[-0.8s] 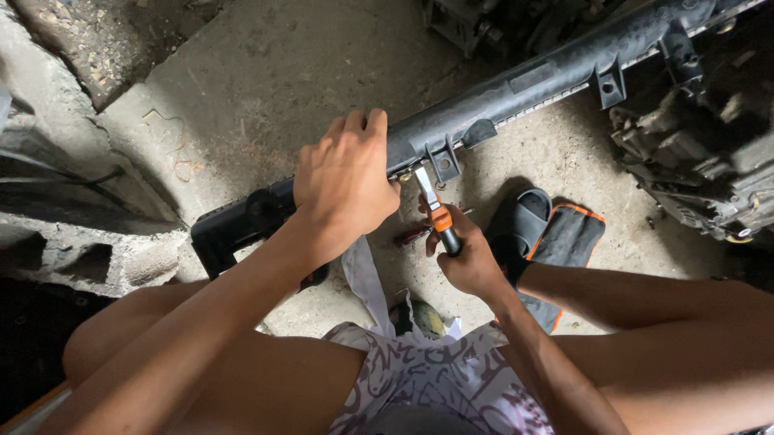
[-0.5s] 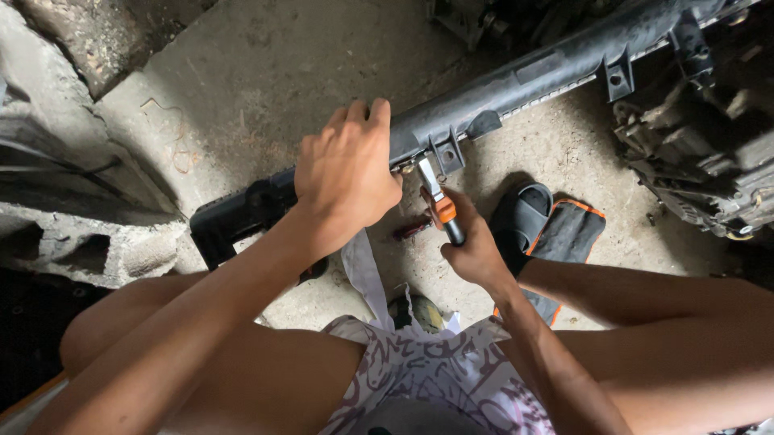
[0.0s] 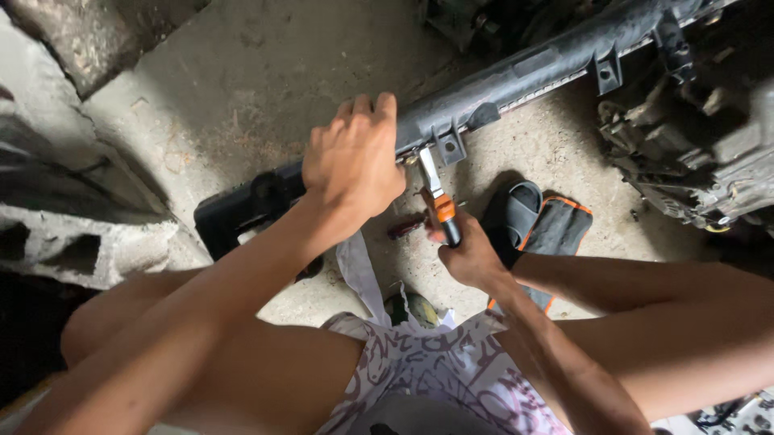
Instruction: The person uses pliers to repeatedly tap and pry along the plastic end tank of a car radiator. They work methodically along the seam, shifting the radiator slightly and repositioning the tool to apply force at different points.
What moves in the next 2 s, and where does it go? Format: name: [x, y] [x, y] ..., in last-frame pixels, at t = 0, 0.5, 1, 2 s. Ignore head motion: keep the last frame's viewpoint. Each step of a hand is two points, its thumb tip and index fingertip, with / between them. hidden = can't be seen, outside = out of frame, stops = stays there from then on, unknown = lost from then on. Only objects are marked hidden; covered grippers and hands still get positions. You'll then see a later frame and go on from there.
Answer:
orange and black pliers: [441, 203] [452, 198] [437, 200] [423, 195]
left hand: [391, 168]/[382, 109] [386, 160]/[384, 90] [391, 160]/[372, 87] [389, 158]/[371, 92]
right hand: [445, 244]/[433, 216] [456, 255]/[455, 207] [444, 255]/[437, 247] [426, 238]/[423, 233]

